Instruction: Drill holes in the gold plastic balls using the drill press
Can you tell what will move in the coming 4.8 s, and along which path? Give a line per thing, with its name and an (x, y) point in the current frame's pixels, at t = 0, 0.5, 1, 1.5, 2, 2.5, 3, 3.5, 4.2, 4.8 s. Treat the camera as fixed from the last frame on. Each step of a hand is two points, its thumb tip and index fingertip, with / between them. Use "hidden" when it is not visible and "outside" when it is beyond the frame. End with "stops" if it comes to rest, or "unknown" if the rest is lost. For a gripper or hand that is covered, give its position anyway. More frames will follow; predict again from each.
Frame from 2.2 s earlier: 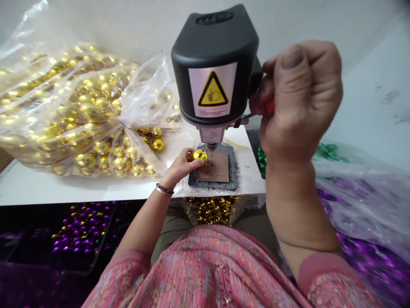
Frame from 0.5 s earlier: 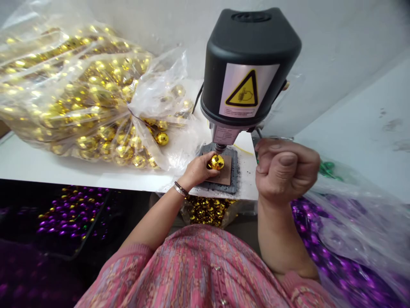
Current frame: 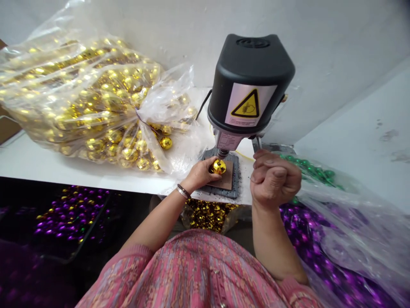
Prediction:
gold plastic ball: (219, 167) (216, 178) (217, 207) hidden hidden hidden hidden hidden hidden hidden
gold plastic ball: (167, 143) (167, 143) (167, 143) (166, 137) (186, 151) (197, 162) (213, 164) (219, 166) stops
drill press lever with red knob: (263, 159) (293, 119) (293, 122) (291, 128) (291, 132) (291, 135) (296, 98) (294, 92) (282, 150) (267, 156)
left hand: (219, 176)/(220, 162) (215, 188)/(217, 167) (212, 217)/(221, 195) (168, 142)/(170, 136) (187, 151)/(189, 145) (200, 168)/(199, 152) (213, 171)/(210, 157) (218, 175)/(218, 157) (220, 176)/(221, 161) (220, 176)/(221, 161)
right hand: (279, 171)/(265, 164) (331, 72)/(300, 88) (328, 74)/(308, 94) (329, 96)/(303, 91) (323, 101)/(296, 103) (322, 106)/(294, 107) (327, 46)/(304, 68) (322, 41)/(299, 63) (301, 124)/(284, 121) (280, 160)/(268, 154)

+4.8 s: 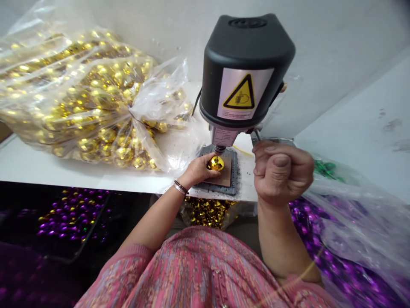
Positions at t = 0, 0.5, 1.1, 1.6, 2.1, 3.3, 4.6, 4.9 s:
gold plastic ball: (217, 163) (215, 166) (198, 212) hidden hidden hidden hidden hidden
gold plastic ball: hidden hidden hidden hidden (183, 145) (208, 162) (216, 164) (216, 164)
drill press lever with red knob: (264, 151) (273, 147) (295, 94) (295, 92) (294, 97) (290, 76) (270, 147) (264, 150)
left hand: (218, 173)/(218, 157) (218, 174)/(218, 155) (208, 208)/(215, 182) unknown
right hand: (278, 156)/(265, 150) (297, 135)/(280, 131) (317, 39)/(301, 59) (327, 40)/(301, 55) (334, 45)/(296, 64) (324, 6)/(295, 50) (276, 150)/(270, 139) (273, 159)/(268, 149)

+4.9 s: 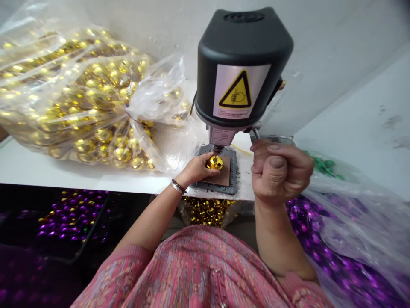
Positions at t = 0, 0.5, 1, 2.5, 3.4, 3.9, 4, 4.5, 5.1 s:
gold plastic ball: (215, 163) (216, 163) (210, 179) hidden hidden hidden hidden hidden hidden
gold plastic ball: hidden hidden hidden (174, 156) (181, 158) (193, 167) (193, 167) (205, 158) (214, 161)
drill press lever with red knob: (263, 150) (261, 153) (292, 113) (282, 136) (280, 139) (282, 140) (283, 140) (293, 88) (289, 71)
left hand: (218, 172)/(219, 159) (219, 172)/(219, 158) (211, 190)/(214, 168) (163, 153)/(160, 148) (180, 160)/(180, 147) (191, 167)/(194, 159) (194, 167)/(196, 159) (210, 162)/(207, 150) (216, 170)/(214, 153)
right hand: (272, 159)/(267, 149) (273, 161)/(266, 150) (330, 59)/(293, 77) (314, 102)/(290, 108) (311, 111)/(287, 113) (310, 115)/(285, 119) (312, 115)/(285, 117) (344, 26)/(298, 50) (323, 18)/(304, 29)

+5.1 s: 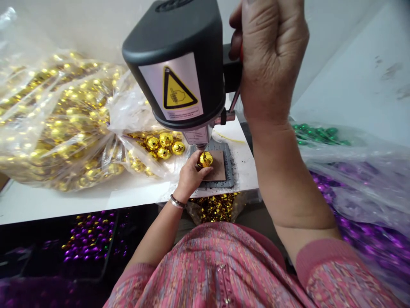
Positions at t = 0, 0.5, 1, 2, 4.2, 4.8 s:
gold plastic ball: (178, 148) (178, 148) (178, 148) (178, 148) (197, 159) (205, 160)
drill press lever with red knob: (242, 53) (242, 55) (244, 135) (232, 147) (244, 138) (244, 140)
left hand: (210, 167)/(204, 151) (212, 165)/(207, 152) (213, 166)/(207, 153) (214, 167)/(208, 154) (200, 162)/(197, 149) (207, 167)/(207, 151)
right hand: outside/(242, 3) outside/(242, 24) (251, 87)/(234, 77) (251, 156)/(241, 146) (259, 105)/(235, 109) (258, 110)/(235, 113)

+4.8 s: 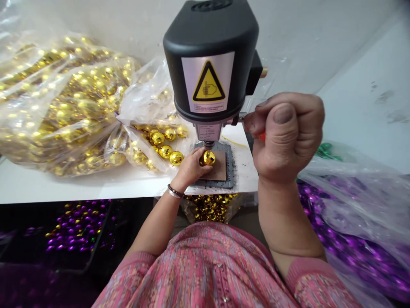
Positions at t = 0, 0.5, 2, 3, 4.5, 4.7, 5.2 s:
gold plastic ball: (208, 158) (211, 159) (202, 177) hidden hidden hidden hidden
gold plastic ball: (176, 158) (176, 158) (176, 158) (195, 156) (210, 160) stops
drill press lever with red knob: (261, 136) (257, 147) (265, 120) (262, 123) (251, 141) (250, 143) (244, 142)
left hand: (209, 166)/(210, 150) (213, 169)/(212, 150) (196, 180)/(200, 160) (202, 160)/(197, 150) (212, 169)/(212, 152) stops
right hand: (281, 109)/(256, 111) (272, 126)/(252, 126) (291, 79)/(265, 90) (289, 78)/(258, 94) (260, 132)/(241, 133) (258, 141)/(242, 136) (259, 154)/(246, 148)

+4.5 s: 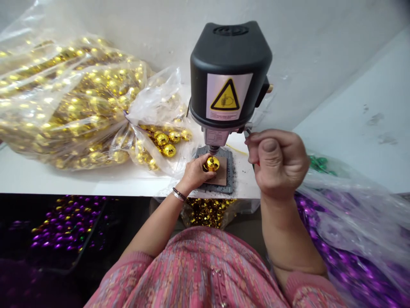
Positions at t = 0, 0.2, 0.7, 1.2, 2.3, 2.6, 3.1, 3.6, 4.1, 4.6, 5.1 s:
gold plastic ball: (169, 151) (169, 151) (169, 151) (169, 151) (178, 153) (193, 158) (201, 159) (208, 161) (212, 163) stops
drill press lever with red knob: (258, 149) (257, 150) (250, 149) (252, 160) (276, 111) (276, 113) (279, 85) (280, 78) (281, 84) (255, 149) (251, 152)
left hand: (213, 173)/(214, 157) (213, 174)/(214, 156) (214, 173)/(213, 156) (214, 174)/(213, 156) (181, 158)/(178, 146) (196, 166)/(195, 149) (204, 164)/(203, 158) (211, 166)/(208, 157) (213, 172)/(210, 155) (214, 172)/(213, 161) (214, 172)/(213, 158)
right hand: (266, 141)/(249, 140) (264, 149)/(249, 144) (264, 161)/(252, 154) (270, 158)/(253, 153) (313, 71)/(271, 91) (311, 77)/(271, 94) (304, 26)/(278, 67) outside/(279, 63) (313, 18)/(275, 65) (262, 151)/(249, 143) (261, 162)/(251, 155)

